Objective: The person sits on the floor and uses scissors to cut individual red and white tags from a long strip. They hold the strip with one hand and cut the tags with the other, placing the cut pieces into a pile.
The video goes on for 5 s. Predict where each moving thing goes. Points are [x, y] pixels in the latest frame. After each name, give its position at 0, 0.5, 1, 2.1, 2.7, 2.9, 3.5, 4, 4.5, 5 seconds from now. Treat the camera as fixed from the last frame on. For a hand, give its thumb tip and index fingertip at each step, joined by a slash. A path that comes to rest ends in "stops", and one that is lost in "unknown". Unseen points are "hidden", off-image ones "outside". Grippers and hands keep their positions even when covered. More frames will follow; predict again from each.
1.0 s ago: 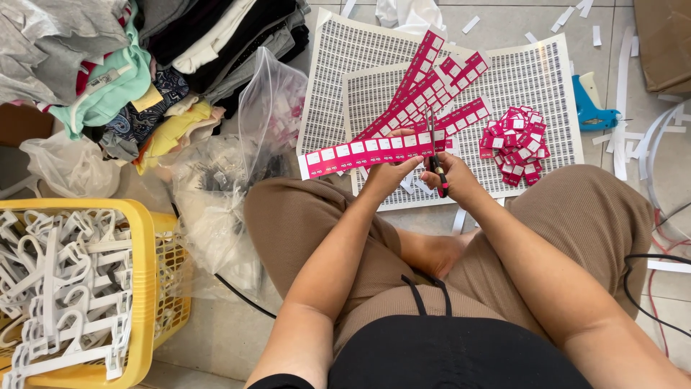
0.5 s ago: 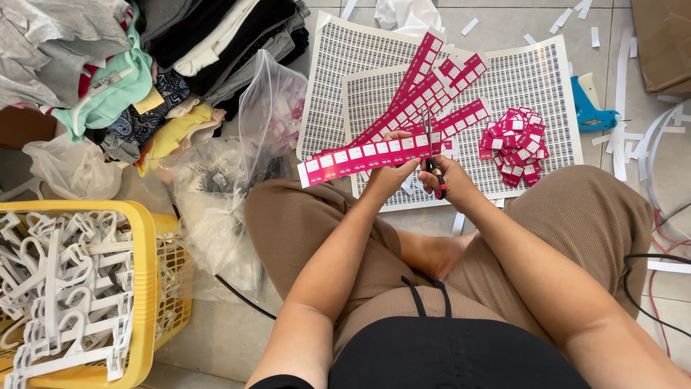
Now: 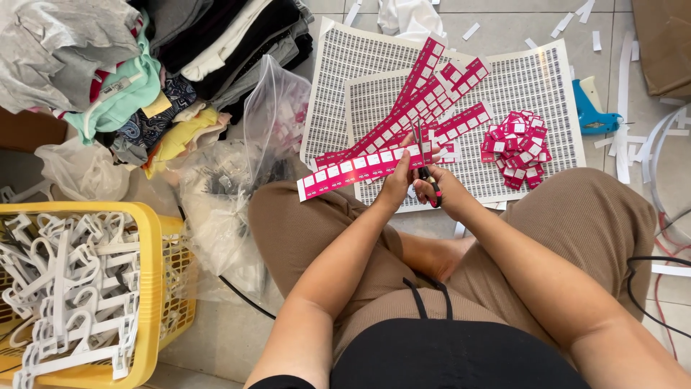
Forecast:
scissors with black and pink handles: [424, 170] [429, 162] [448, 153] [444, 151] [439, 165] [454, 170] [428, 160] [431, 157] [432, 171] [425, 172]
long red and white tag strip: [365, 170] [357, 159] [369, 164] [374, 155] [378, 171] [376, 159] [367, 162] [351, 182] [360, 169] [352, 158]
left hand: [415, 138]/[427, 133] [377, 142]/[396, 129] [402, 155]/[420, 147] [427, 168]/[429, 144] [432, 166]/[420, 143] [437, 154]/[414, 139] [436, 152]/[409, 140] [409, 155]/[380, 141] [407, 156]/[406, 155] [403, 156]/[395, 155]
right hand: [411, 181]/[414, 180] [416, 180]/[418, 168] [428, 171]/[439, 151] [425, 166]/[433, 155] [430, 180]/[444, 150] [437, 185]/[448, 157] [416, 177]/[429, 153] [423, 172]/[426, 154] [416, 188]/[421, 162] [414, 194]/[419, 169]

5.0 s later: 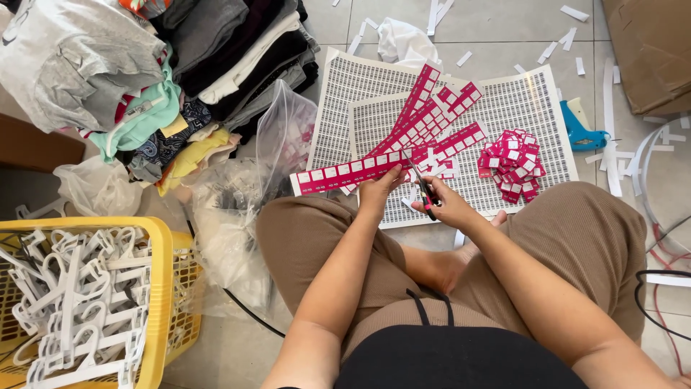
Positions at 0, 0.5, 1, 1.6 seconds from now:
long red and white tag strip: [352, 172] [351, 169] [375, 166] [378, 173]
left hand: [400, 169]/[393, 168] [378, 159]/[392, 171] [407, 172]/[403, 168] [408, 174]/[403, 172]

